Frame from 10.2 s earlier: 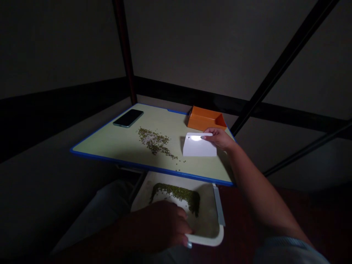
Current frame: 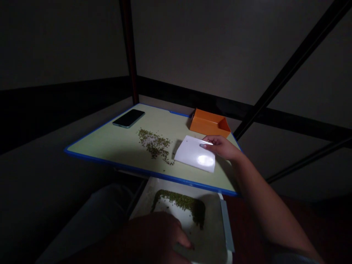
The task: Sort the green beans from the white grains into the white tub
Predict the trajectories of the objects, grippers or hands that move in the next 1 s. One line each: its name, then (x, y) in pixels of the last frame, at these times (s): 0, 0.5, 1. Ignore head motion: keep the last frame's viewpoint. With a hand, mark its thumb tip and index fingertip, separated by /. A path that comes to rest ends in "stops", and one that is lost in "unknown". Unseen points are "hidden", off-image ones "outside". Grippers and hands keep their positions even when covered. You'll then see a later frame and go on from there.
left hand: outside/(194, 252) outside/(193, 255) (189, 261)/(192, 249)

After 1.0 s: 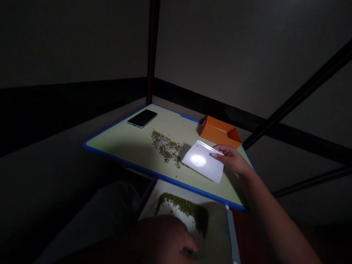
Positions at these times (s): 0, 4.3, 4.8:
white plastic scraper: (203, 161) (181, 157) (176, 155)
white plastic tub: (186, 225) hidden (179, 218)
right hand: (211, 156)/(210, 155) (187, 148)/(185, 147) (182, 147)/(180, 145)

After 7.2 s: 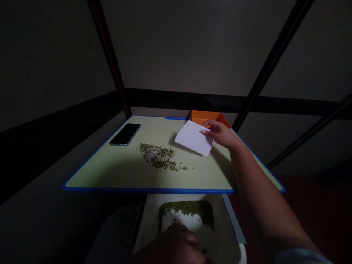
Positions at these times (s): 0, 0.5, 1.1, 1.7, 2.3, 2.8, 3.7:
white plastic scraper: (194, 139) (184, 153) (188, 152) (211, 153) (206, 161) (206, 164) (209, 163)
white plastic tub: (188, 229) (196, 229) (197, 230) (196, 230) (198, 230) stops
right hand: (200, 133)/(203, 131) (187, 145)/(186, 144) (190, 143)/(189, 142) (214, 145)/(214, 143) (208, 152)/(207, 150) (207, 155)/(207, 153) (210, 155)/(210, 153)

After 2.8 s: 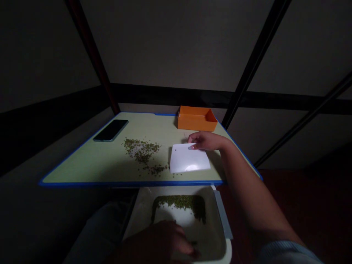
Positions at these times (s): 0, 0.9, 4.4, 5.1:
white plastic scraper: (189, 158) (192, 157) (176, 166) (175, 163)
right hand: (190, 150)/(190, 148) (194, 149)/(194, 147) (177, 157)/(181, 155) (176, 156)/(182, 153)

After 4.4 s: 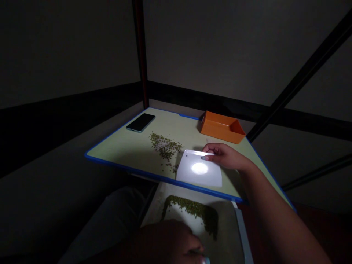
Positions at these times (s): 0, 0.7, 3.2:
white plastic scraper: (199, 169) (198, 165) (191, 165)

